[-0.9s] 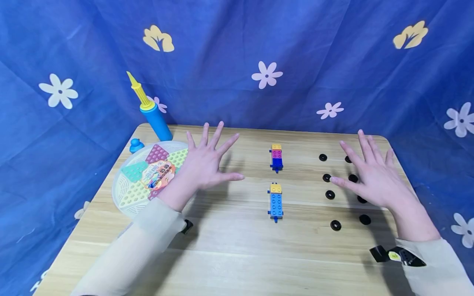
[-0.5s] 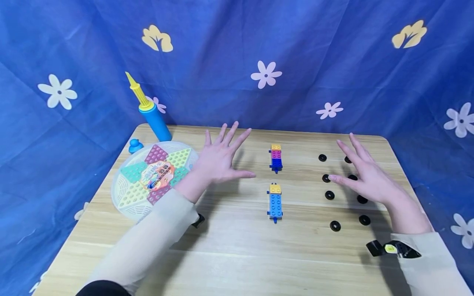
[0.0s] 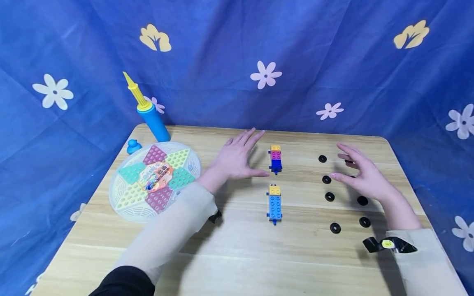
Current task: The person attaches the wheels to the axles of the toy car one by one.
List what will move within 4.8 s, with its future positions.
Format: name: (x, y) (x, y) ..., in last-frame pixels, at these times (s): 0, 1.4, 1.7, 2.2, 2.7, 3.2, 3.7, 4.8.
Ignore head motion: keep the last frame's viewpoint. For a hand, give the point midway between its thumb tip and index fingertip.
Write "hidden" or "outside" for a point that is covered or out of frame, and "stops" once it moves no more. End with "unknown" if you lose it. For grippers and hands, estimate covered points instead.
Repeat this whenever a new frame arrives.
yellow, pink and dark blue block car: (276, 159) (277, 158) (277, 158) (276, 157) (274, 156) (274, 157) (272, 165) (277, 172)
black toy wheel: (327, 180) (327, 180) (326, 177) (327, 175) (329, 168) (318, 171) (305, 179) (289, 186)
left hand: (254, 152) (266, 156) (267, 157) (266, 157) (264, 154) (265, 155) (264, 164) (269, 174)
right hand: (323, 158) (312, 178) (313, 178) (313, 176) (315, 170) (304, 173) (292, 181) (279, 189)

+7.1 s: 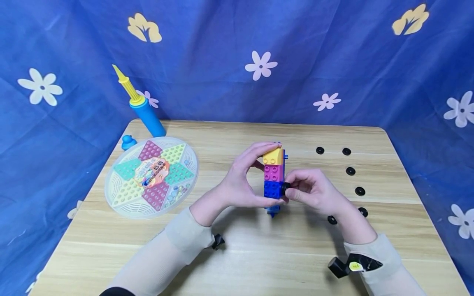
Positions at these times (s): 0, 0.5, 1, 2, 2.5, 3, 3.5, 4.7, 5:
yellow, pink and dark blue block car: (274, 173) (281, 168) (277, 169) (265, 169) (262, 170) (262, 170) (263, 171) (271, 172) (273, 172)
black toy wheel: (286, 187) (287, 187) (282, 187) (270, 186) (266, 187) (266, 188) (268, 188) (277, 191) (278, 191)
black toy wheel: (320, 150) (320, 150) (320, 150) (320, 150) (320, 150) (319, 150) (317, 147) (293, 159) (288, 164)
left hand: (268, 174) (267, 167) (270, 158) (258, 159) (255, 160) (255, 162) (256, 162) (265, 162) (267, 163)
right hand: (272, 193) (276, 191) (273, 193) (307, 168) (319, 154) (308, 149) (305, 146) (277, 159) (272, 165)

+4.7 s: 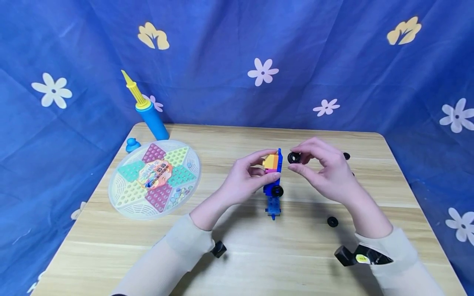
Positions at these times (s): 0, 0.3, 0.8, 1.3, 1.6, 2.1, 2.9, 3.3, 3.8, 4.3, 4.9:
black toy wheel: (294, 158) (289, 162) (285, 167) (286, 169) (285, 169) (286, 170) (288, 172) (286, 176) (284, 183) hidden hidden
left hand: (267, 164) (268, 164) (270, 167) (270, 171) (270, 172) (270, 172) (270, 170) (266, 173) (267, 176) stops
right hand: (279, 160) (273, 166) (270, 169) (270, 172) (270, 173) (271, 174) (275, 176) (279, 178) (273, 176) (268, 182) (271, 181)

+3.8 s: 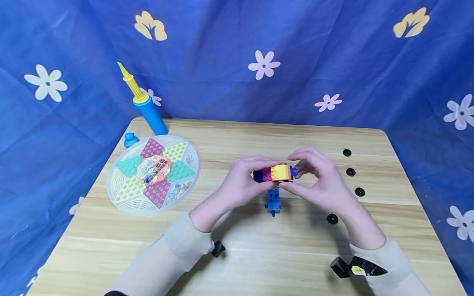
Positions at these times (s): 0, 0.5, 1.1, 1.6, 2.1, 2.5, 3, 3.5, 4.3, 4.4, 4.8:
yellow, pink and dark blue block car: (273, 173) (271, 177) (273, 174) (276, 169) (277, 162) (274, 163) (268, 161) (261, 157) (251, 157) (251, 158) (252, 161)
black toy wheel: hidden hidden hidden hidden hidden hidden (264, 148) (260, 143) (252, 143) (252, 143) (254, 146)
black toy wheel: (285, 183) hidden hidden hidden hidden hidden hidden (275, 164) (264, 165) (263, 166) (263, 169)
left hand: (268, 174) (266, 177) (265, 176) (263, 168) (253, 153) (255, 151) (249, 149) (241, 144) (235, 145) (235, 145) (238, 149)
right hand: (273, 174) (269, 180) (271, 179) (277, 176) (276, 177) (271, 183) (269, 183) (291, 172) (337, 160) (339, 162) (338, 170)

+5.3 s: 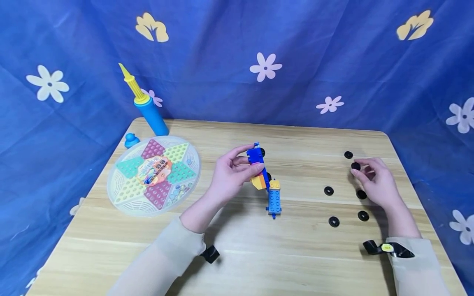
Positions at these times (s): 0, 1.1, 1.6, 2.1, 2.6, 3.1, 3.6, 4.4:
yellow, pink and dark blue block car: (258, 169) (265, 171) (269, 174) stops
black toy wheel: (262, 152) (270, 156) (275, 159) stops
black toy wheel: (269, 177) (275, 181) (278, 185) hidden hidden hidden hidden hidden
black toy wheel: (355, 167) (321, 170) (294, 186) (279, 192) stops
left hand: (246, 156) (253, 160) (258, 162) (259, 164) stops
right hand: (343, 165) (305, 170) (278, 188) (262, 195) (263, 195) (263, 195) (264, 194) (277, 191)

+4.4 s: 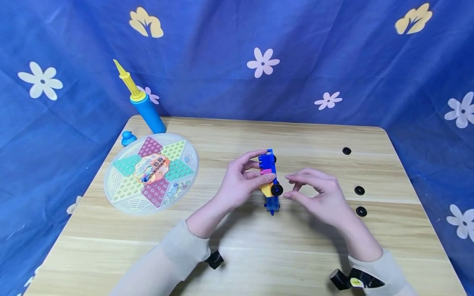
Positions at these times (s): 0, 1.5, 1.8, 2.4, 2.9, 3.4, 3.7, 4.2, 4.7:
black toy wheel: (274, 159) (273, 160) (274, 161) (277, 162) (280, 162) (284, 162) hidden hidden hidden
black toy wheel: (347, 150) (347, 151) (347, 153) (338, 146) (321, 146) (302, 158) (293, 164) (286, 167) (284, 170)
left hand: (259, 164) (256, 165) (257, 165) (260, 167) (262, 166) (266, 166) (269, 166) (268, 168) (268, 172)
right hand: (275, 188) (333, 149) (333, 151) (323, 144) (306, 146) (284, 160) (274, 167) (269, 169) (266, 170)

